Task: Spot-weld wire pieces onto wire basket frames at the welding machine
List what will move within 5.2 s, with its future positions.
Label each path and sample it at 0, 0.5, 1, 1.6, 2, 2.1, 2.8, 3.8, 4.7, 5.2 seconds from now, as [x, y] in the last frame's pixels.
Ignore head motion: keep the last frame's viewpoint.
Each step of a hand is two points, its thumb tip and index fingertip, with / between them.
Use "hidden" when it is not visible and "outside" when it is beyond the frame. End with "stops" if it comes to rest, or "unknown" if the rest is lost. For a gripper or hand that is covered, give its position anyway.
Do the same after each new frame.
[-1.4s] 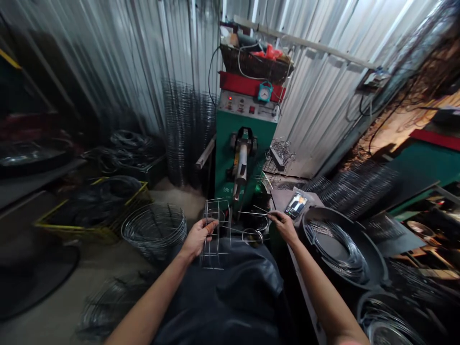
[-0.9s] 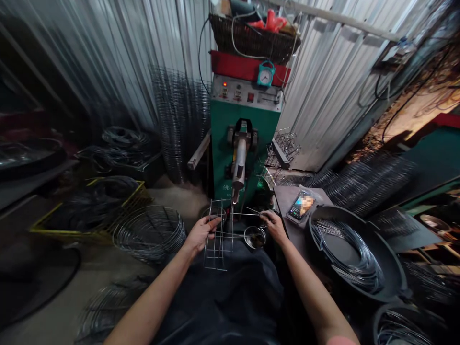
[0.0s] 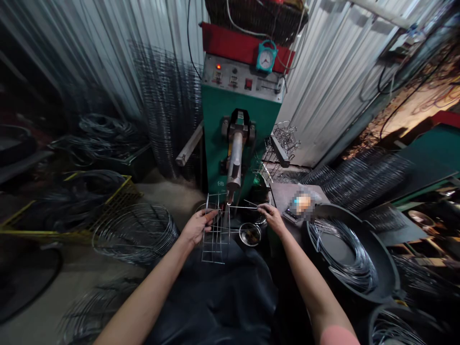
wire basket frame: [216, 228] [216, 227] [219, 223] [219, 223] [218, 222] [218, 222] [219, 219] [208, 239] [141, 311] [193, 280]
curved wire loop: [246, 207] [250, 205] [247, 204] [242, 202] [241, 201] [241, 201] [240, 198] [253, 199] [200, 282] [240, 282]
left hand: [219, 213]/[214, 213] [220, 211]/[213, 210] [221, 209]/[216, 209] [220, 208]/[214, 208] [219, 207]/[213, 208] [219, 207]/[213, 207] [220, 201]/[214, 202] [199, 289]/[211, 272] outside/[130, 344] [184, 255]/[183, 253]
right hand: [259, 209]/[257, 210] [268, 211]/[264, 209] [256, 214]/[253, 213] [244, 210]/[244, 211] [244, 207]/[243, 209] [243, 207]/[243, 209] [243, 203]/[243, 204] [239, 235]/[235, 237] [182, 244]/[184, 240] [260, 292]/[251, 273]

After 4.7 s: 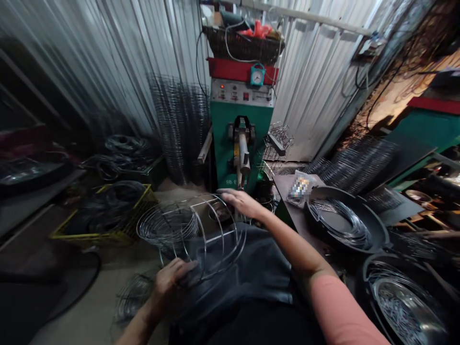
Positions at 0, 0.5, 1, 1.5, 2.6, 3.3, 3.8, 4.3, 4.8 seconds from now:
wire basket frame: [201, 240] [227, 229] [223, 240] [228, 212] [233, 205] [234, 203] stops
curved wire loop: [234, 225] [258, 229] [248, 224] [246, 195] [250, 189] [249, 188] [250, 186] stops
left hand: [191, 274]/[196, 263] [218, 215]/[216, 218] [223, 231]/[214, 221] [231, 200]/[222, 195] [236, 191]/[229, 190] [236, 191]/[227, 188] [235, 189]/[228, 187] stops
right hand: [223, 195]/[221, 198] [273, 230]/[265, 224] [255, 223]/[253, 222] [251, 194]/[253, 197] [252, 187]/[256, 192] [252, 192]/[256, 195] [253, 190]/[256, 194] [252, 189]/[255, 192] [251, 187]/[255, 190]

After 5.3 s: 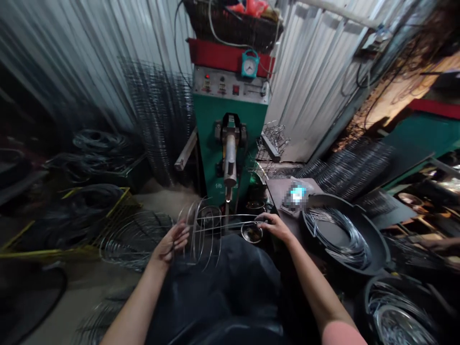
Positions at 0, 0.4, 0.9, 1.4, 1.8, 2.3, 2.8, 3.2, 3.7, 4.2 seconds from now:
wire basket frame: [199, 235] [210, 254] [219, 306] [218, 300] [221, 290] [222, 287] [218, 287] [216, 287] [215, 294] [214, 292]
curved wire loop: [239, 218] [222, 216] [231, 205] [226, 210] [227, 200] stops
left hand: [188, 224]/[187, 220] [209, 229]/[208, 207] [215, 209]/[215, 204] [211, 218]/[217, 208] [214, 206]/[220, 201] [215, 205]/[221, 200] [215, 204]/[220, 199] [215, 204]/[220, 200] [214, 204]/[220, 200] [207, 205]/[209, 197]
right hand: [254, 223]/[252, 218] [220, 220]/[221, 215] [243, 207]/[241, 207] [240, 218]/[233, 211] [240, 206]/[235, 204] [237, 204]/[235, 204] [237, 203]/[239, 208] [237, 203]/[240, 210] [247, 211]/[242, 217] [250, 215]/[248, 222]

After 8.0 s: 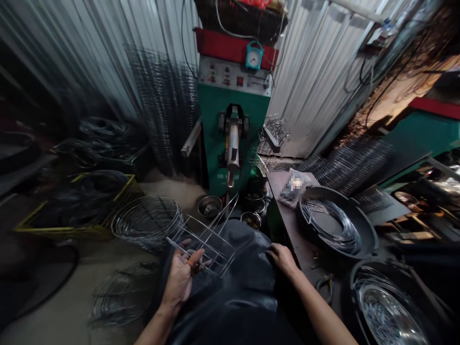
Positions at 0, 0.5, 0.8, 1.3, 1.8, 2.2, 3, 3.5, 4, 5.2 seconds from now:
wire basket frame: [202, 246] [207, 239] [209, 234] [212, 231] [210, 220] [216, 219] stops
curved wire loop: [229, 206] [234, 201] [235, 197] [233, 192] [228, 190] [232, 186] stops
left hand: [204, 252]/[191, 240] [208, 245]/[195, 233] [208, 240]/[197, 229] [206, 232]/[197, 227] [206, 220]/[198, 217] [211, 223]/[203, 220] [212, 227]/[202, 223] [211, 223]/[201, 221] [214, 223]/[204, 222] [217, 221]/[204, 219]
right hand: [268, 249]/[267, 251] [241, 209]/[242, 216] [240, 201]/[239, 209] [236, 194]/[236, 200] [234, 186]/[235, 192] [235, 187]/[235, 192] [237, 190]/[238, 197] [235, 188]/[235, 194] [236, 187]/[235, 192] [238, 212]/[236, 212]

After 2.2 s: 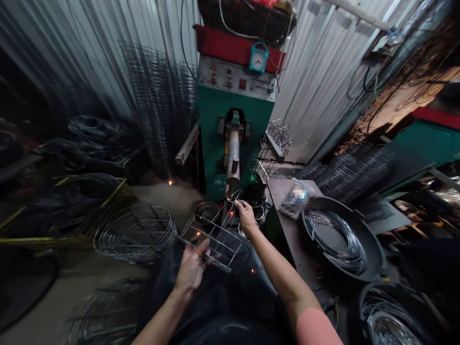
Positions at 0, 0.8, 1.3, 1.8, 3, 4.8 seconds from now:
wire basket frame: [212, 240] [210, 246] [209, 242] [211, 242] [210, 242] [207, 270]
curved wire loop: [231, 200] [232, 204] [231, 202] [231, 201] [230, 202] [250, 220]
left hand: [207, 245]/[198, 240] [207, 251]/[197, 244] [206, 246]/[195, 241] [209, 246]/[199, 242] [213, 244]/[199, 240] [195, 313]/[202, 295]
right hand: [235, 202]/[235, 206] [237, 205]/[237, 212] [235, 202]/[234, 208] [235, 201]/[234, 206] [238, 230]/[235, 229] [313, 251]/[310, 243]

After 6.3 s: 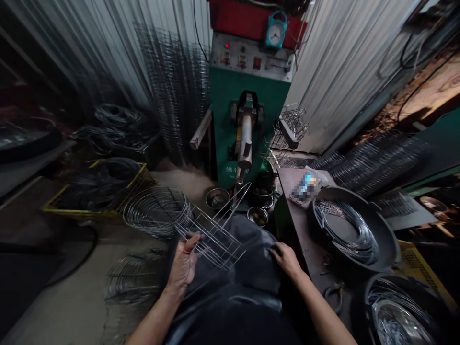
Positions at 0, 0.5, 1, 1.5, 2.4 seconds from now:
wire basket frame: [211, 237] [219, 237] [216, 236] [218, 230] [220, 220]
curved wire loop: [239, 194] [251, 198] [247, 197] [245, 190] [242, 186]
left hand: [197, 237]/[194, 235] [207, 238]/[203, 238] [202, 237]/[201, 236] [204, 227]/[203, 227] [210, 217]/[207, 217]
right hand: [272, 249]/[271, 249] [257, 204]/[256, 212] [248, 200]/[248, 209] [246, 192]/[245, 199] [246, 203]/[243, 206]

